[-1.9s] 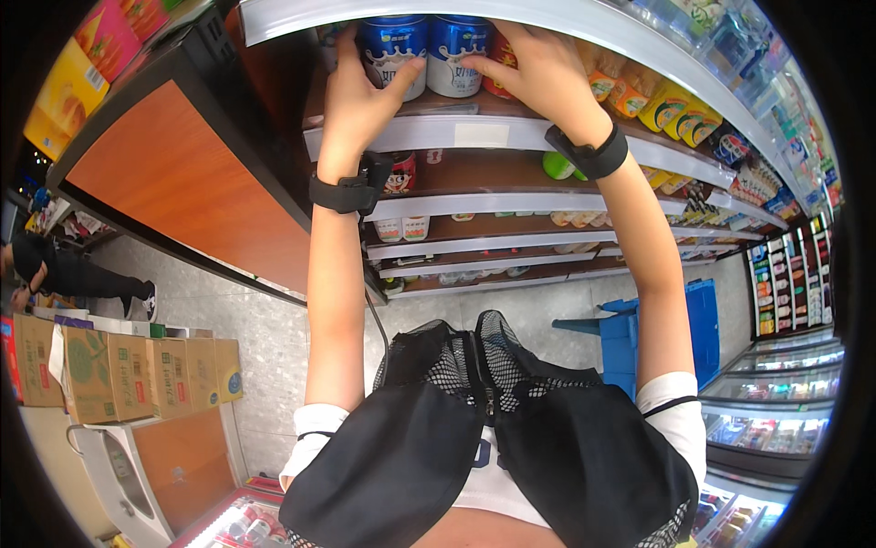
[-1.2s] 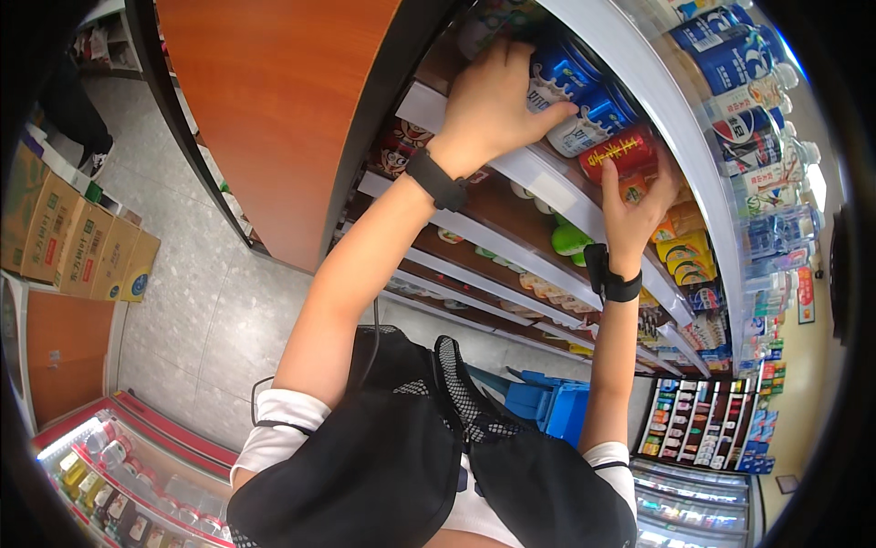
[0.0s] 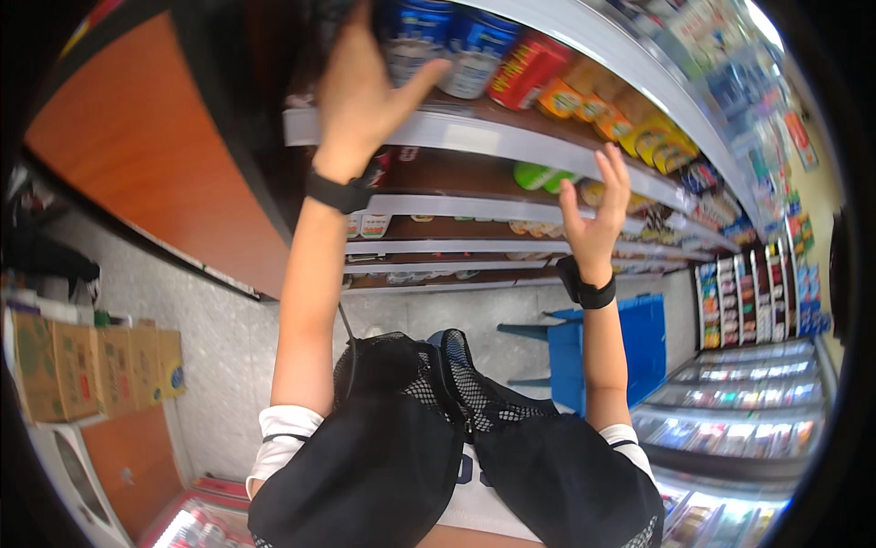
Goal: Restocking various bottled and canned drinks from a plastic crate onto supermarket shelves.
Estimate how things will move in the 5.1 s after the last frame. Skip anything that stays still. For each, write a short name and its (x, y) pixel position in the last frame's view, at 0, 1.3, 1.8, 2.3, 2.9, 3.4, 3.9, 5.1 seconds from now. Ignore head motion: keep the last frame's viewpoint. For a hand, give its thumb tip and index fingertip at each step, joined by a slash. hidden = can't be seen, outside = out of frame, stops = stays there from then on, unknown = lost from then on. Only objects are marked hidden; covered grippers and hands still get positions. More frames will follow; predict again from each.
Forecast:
blue plastic crate: (623, 349) (623, 349) (623, 349) (623, 349) (618, 348) (614, 348) (590, 346) (599, 359)
left hand: (443, 63)/outside (516, 404)/(518, 385) (579, 411)/(582, 401) (607, 409)/(607, 401) (611, 405)/(607, 394) (626, 389)/(628, 377) (625, 371)/(617, 363) (612, 371)/(607, 368)
right hand: (570, 180)/(602, 151) (612, 450)/(625, 441) unknown

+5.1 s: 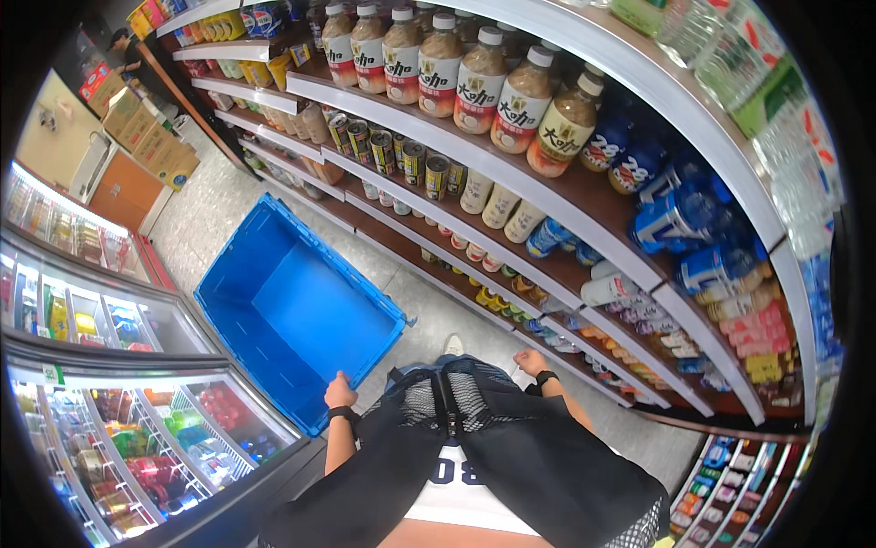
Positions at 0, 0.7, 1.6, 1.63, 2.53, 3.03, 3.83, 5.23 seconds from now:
blue plastic crate: (298, 310) (299, 306) (287, 293) stops
pair of milk tea bottles with white caps: (420, 66) (420, 66) (432, 62) (433, 63) (326, 126) (300, 318) (303, 310) (304, 328)
left hand: (350, 389)/(346, 375) (365, 371)/(345, 364) (479, 38)/(447, 12) (481, 39)/(449, 12) (345, 123)/(311, 65) (306, 303)/(282, 286) (319, 313)/(307, 299) (439, 353)/(439, 339)
right hand: (510, 356)/(514, 356) (505, 316)/(504, 310) (511, 329)/(514, 323) (512, 332)/(515, 325) (477, 329)/(477, 318) (472, 328)/(471, 319) (459, 390)/(456, 384) (474, 408)/(480, 398)

